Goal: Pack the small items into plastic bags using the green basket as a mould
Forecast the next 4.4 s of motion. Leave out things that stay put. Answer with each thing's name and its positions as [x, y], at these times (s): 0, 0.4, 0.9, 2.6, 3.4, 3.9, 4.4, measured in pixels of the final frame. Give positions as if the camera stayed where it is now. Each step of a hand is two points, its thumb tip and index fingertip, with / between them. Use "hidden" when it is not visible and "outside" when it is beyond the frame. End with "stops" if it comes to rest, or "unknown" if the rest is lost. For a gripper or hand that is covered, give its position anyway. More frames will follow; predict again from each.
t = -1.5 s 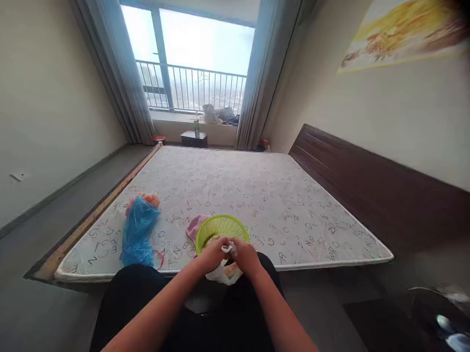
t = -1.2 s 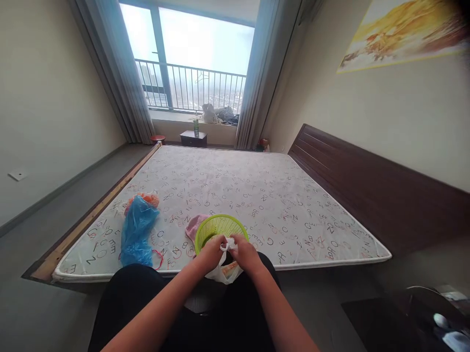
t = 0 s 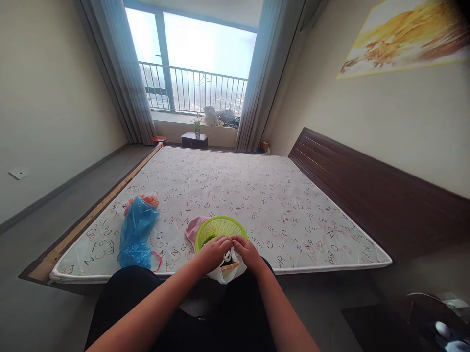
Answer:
white plastic bag with orange print: [227, 269] [227, 271] [222, 269] [220, 233] [161, 217] stops
green plastic basket: [221, 232] [221, 232] [221, 232] [223, 252] [219, 246] [222, 238] [221, 244]
pink cloth: [192, 230] [192, 230] [192, 230] [192, 230] [192, 230] [191, 222] [189, 215]
left hand: [229, 249]/[233, 249] [226, 252]/[232, 254] [212, 251]/[216, 255] [203, 243]/[205, 230] [208, 250]/[209, 228] [209, 254]/[211, 232] [211, 248]/[213, 226]
right hand: [232, 241]/[227, 241] [231, 245]/[231, 245] [225, 239]/[228, 243] [231, 226]/[229, 221] [184, 217]/[190, 217] unknown

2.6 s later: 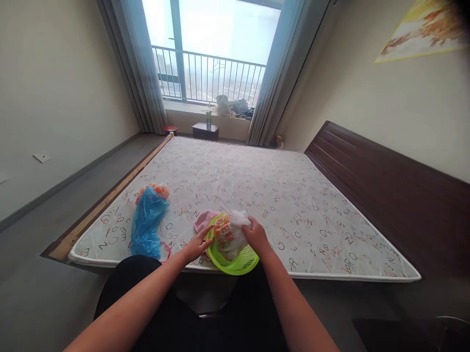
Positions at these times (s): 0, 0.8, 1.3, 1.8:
white plastic bag with orange print: [231, 233] [170, 210] stops
green plastic basket: [234, 252] [230, 246] [233, 238] [232, 244]
pink cloth: [204, 222] [204, 222] [201, 216] [199, 210]
left hand: [213, 241]/[214, 226] [218, 249]/[219, 225] [219, 253]/[221, 229] [220, 247]/[223, 224]
right hand: [243, 226]/[241, 220] [194, 211]/[199, 211] unknown

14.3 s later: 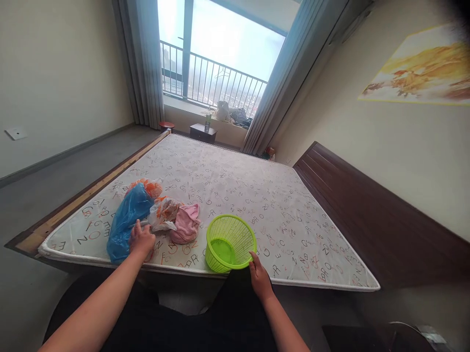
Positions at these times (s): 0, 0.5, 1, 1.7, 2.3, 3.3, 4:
blue plastic bag with red drawstring: [128, 221] [136, 219] [144, 216] [208, 241] [227, 235] [229, 243] [231, 243]
right hand: [250, 262]/[249, 252] [250, 262]/[249, 252] [250, 262]/[248, 253] [239, 254]/[242, 238] [253, 244]/[251, 236] [237, 235]/[234, 232] [246, 233]/[240, 231]

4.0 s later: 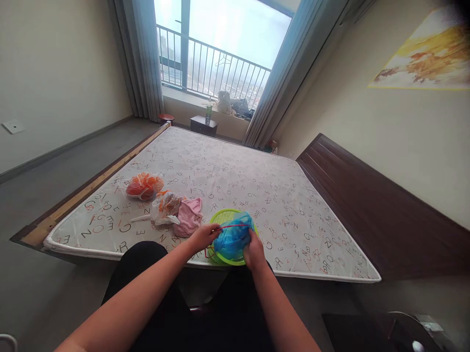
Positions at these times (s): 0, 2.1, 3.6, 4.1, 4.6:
left hand: [221, 232]/[220, 235] [215, 225]/[216, 222] [197, 215]/[197, 213] [199, 212]/[197, 209] [203, 214]/[204, 214]
right hand: [249, 227]/[243, 224] [261, 225]/[265, 221] [260, 241]/[259, 234] [272, 235]/[274, 234] [273, 235]/[273, 234]

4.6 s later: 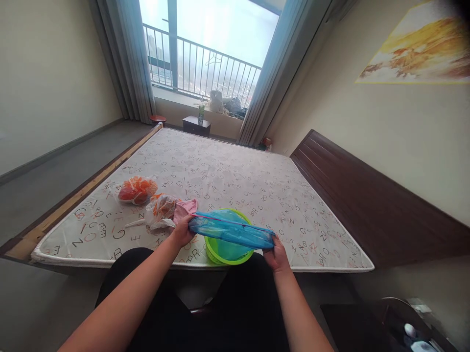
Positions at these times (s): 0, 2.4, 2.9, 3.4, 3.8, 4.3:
blue plastic bag with red drawstring: [231, 232] [229, 245] stops
left hand: [199, 216]/[199, 215] [200, 241]/[207, 237] [200, 228]/[204, 226] [203, 221]/[206, 224] [203, 220]/[205, 223] [202, 224]/[203, 220]
right hand: [270, 232]/[269, 232] [256, 241]/[257, 237] [251, 241]/[253, 233] [256, 240]/[254, 239] [256, 240]/[252, 237] [258, 240]/[257, 233]

